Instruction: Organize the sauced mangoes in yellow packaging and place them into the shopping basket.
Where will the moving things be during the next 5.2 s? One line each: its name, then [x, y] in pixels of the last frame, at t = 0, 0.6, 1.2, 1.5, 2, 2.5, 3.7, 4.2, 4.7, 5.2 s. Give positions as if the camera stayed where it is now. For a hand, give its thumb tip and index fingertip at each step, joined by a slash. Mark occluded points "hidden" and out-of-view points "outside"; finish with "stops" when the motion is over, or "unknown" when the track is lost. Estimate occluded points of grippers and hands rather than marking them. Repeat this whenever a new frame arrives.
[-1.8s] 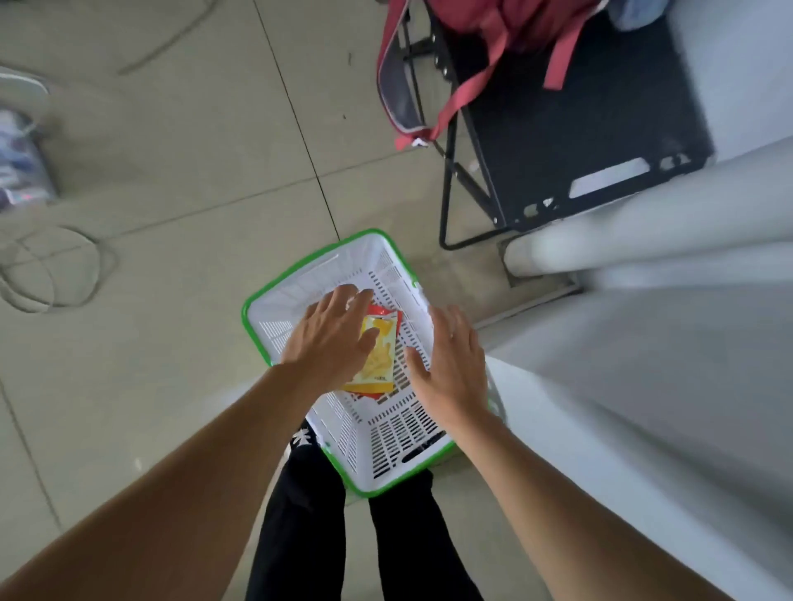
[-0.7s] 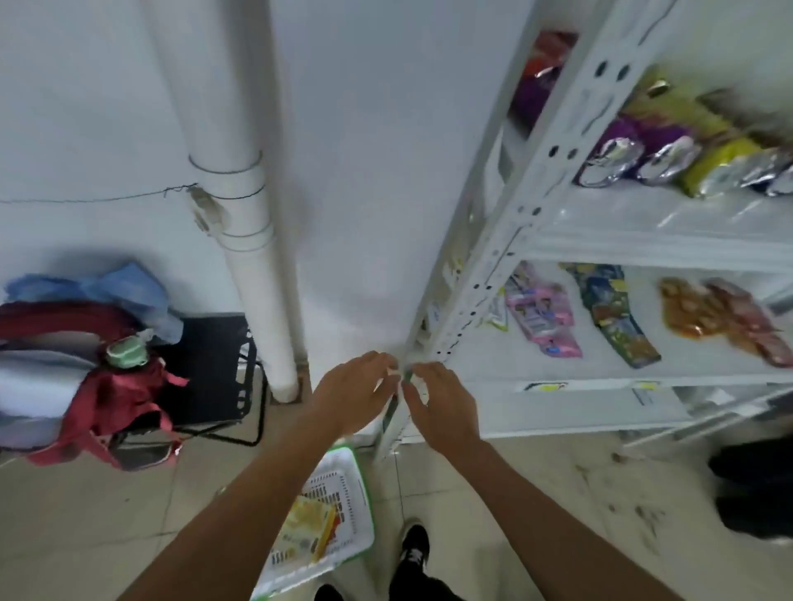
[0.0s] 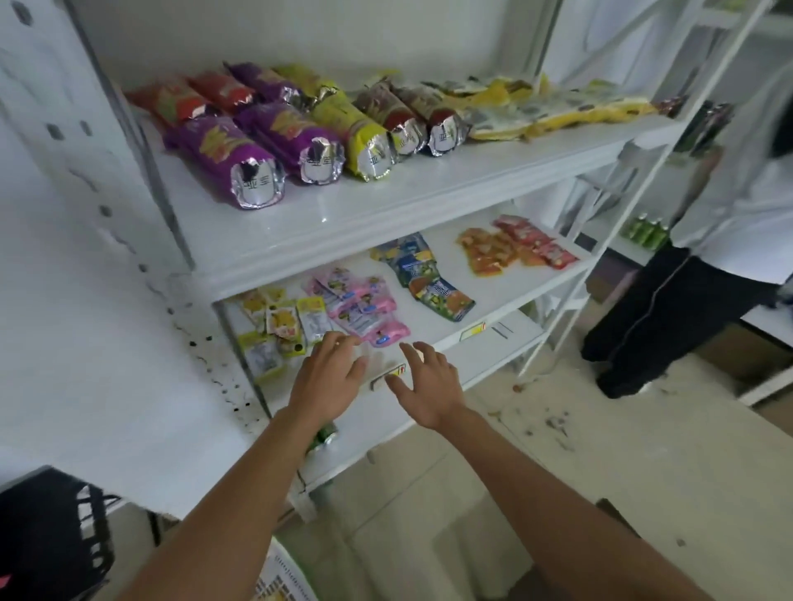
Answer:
yellow sauced mango packet: [283, 322] [283, 322] [283, 322] [283, 322] [283, 322] [283, 322] [326, 299] [332, 313] [346, 321] [358, 331]
left hand: [360, 358]/[355, 343] [374, 342]/[365, 331] [342, 344]/[329, 339] [296, 353]/[286, 349] [285, 362]/[267, 365] [284, 363]/[275, 370] [335, 305]/[332, 312] [326, 309]/[325, 305] [322, 308]/[328, 307] [319, 311]/[324, 304]
right hand: [389, 373]/[402, 343] [407, 328]/[414, 304] [359, 345]/[350, 327] [320, 358]/[307, 339] [335, 365]/[324, 360] [335, 362]/[325, 364] [324, 300]/[324, 301] stops

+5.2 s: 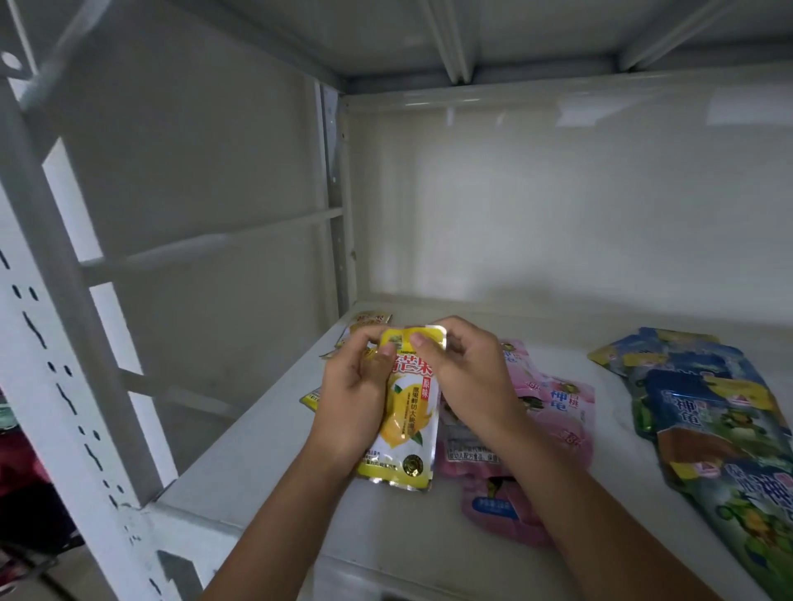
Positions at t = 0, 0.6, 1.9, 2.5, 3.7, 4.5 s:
yellow sauced mango packet: [405, 406] [390, 485] stops
yellow sauced mango packet: [403, 374] [403, 374] [406, 325] [425, 331] [385, 335] [385, 342]
left hand: [388, 344]/[403, 338] [340, 362]/[355, 352] [404, 323]/[408, 332] [419, 343]/[428, 354] [393, 326]/[400, 328] [390, 320]/[400, 332]
right hand: [416, 337]/[419, 343] [419, 376]/[405, 386] [422, 331]/[425, 331] [425, 325]/[419, 326] [390, 351]/[392, 363] [389, 362]/[389, 367]

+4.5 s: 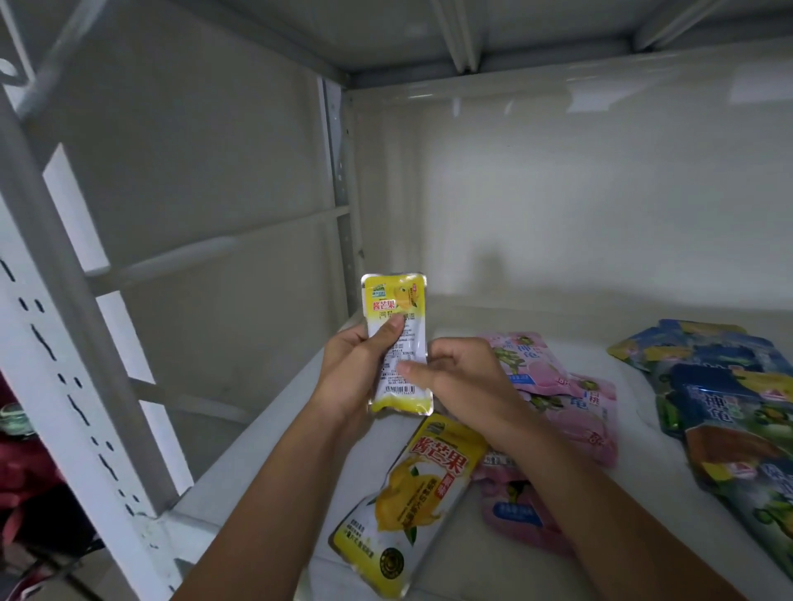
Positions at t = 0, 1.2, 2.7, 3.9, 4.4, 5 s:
yellow sauced mango packet: [398, 343] [392, 404] [380, 413] stops
yellow sauced mango packet: hidden [420, 366] [402, 317] [398, 335] [109, 484] hidden
left hand: [401, 320]/[412, 332] [389, 335]/[387, 344] [395, 310]/[392, 329] [394, 319]/[402, 324] [196, 449]/[198, 476] unknown
right hand: [402, 363]/[402, 368] [433, 356]/[443, 364] [418, 320]/[427, 309] [409, 317]/[417, 349] [211, 444]/[260, 513] unknown

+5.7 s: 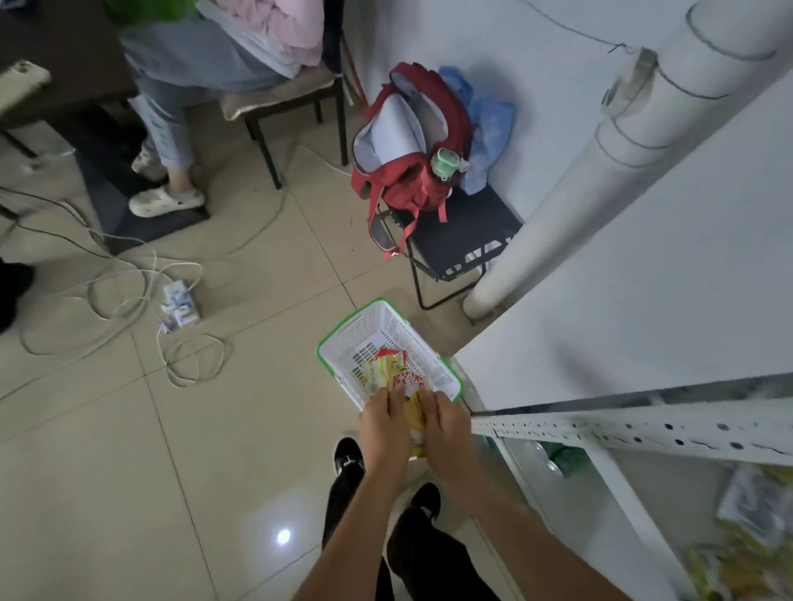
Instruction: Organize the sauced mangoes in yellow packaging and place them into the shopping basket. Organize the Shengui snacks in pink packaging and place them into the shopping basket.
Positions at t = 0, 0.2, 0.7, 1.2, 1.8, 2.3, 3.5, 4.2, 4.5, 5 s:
yellow sauced mango packet: [411, 409] [388, 380] [397, 345] [386, 343] [394, 343] [394, 343] hidden hidden hidden hidden
left hand: [396, 384]/[405, 410] [380, 365]/[387, 391] [390, 347]/[394, 363] [380, 352]/[385, 362] [383, 364]/[377, 358] [425, 310]/[420, 304] outside outside outside [771, 482]/[764, 454]
right hand: [429, 393]/[419, 416] [408, 375]/[401, 395] [410, 357]/[404, 375] [396, 360]/[394, 366] [399, 371]/[413, 360] [438, 329]/[463, 326] outside outside outside outside

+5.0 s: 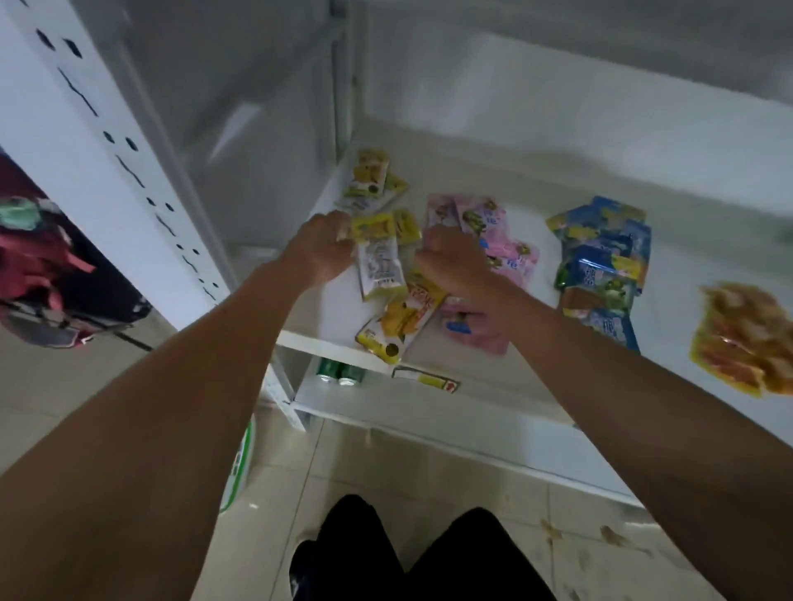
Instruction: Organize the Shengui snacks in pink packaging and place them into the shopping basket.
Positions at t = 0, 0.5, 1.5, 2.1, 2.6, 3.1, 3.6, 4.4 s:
yellow sauced mango packet: [404, 228] [400, 220] [413, 180] [416, 195] [411, 199] [411, 201] [395, 206] [387, 240]
left hand: [350, 238]/[347, 226] [374, 217]/[377, 202] [398, 191]/[390, 188] [401, 194]/[405, 200] [403, 196]/[400, 213] [400, 189]/[393, 208] [396, 192]/[399, 195] [361, 192]/[338, 182]
right hand: [422, 257]/[433, 263] [395, 230]/[416, 237] [439, 180]/[432, 175] [423, 177]/[415, 182] [414, 182]/[412, 191] [416, 183]/[415, 205] [395, 189]/[406, 218] [400, 208]/[413, 211]

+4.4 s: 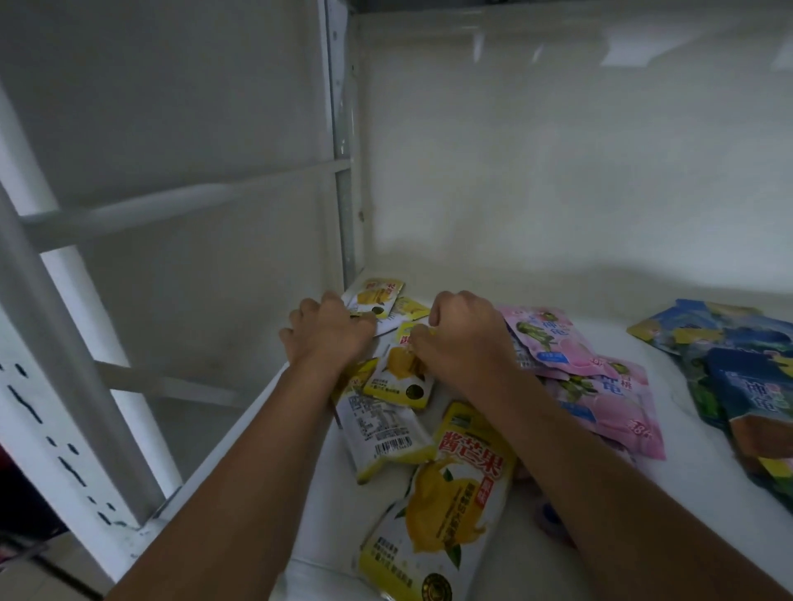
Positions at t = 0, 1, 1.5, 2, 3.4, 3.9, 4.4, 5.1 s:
yellow sauced mango packet: [406, 363] [415, 381] stops
yellow sauced mango packet: [399, 315] [398, 305] [446, 277] [428, 282] [402, 286] [416, 284] [428, 301] [402, 348]
left hand: [368, 312]/[340, 308] [393, 313]/[378, 313] [422, 295]/[422, 309] [418, 292]/[429, 293] [407, 272]/[382, 312] [422, 300]/[421, 306] [427, 322]/[425, 323] [365, 296]/[331, 313]
right hand: [422, 323]/[441, 326] [425, 326]/[439, 339] [433, 276]/[427, 274] [434, 266]/[447, 304] [406, 301]/[431, 333] [441, 280]/[434, 303] [424, 279]/[436, 315] [409, 319]/[406, 306]

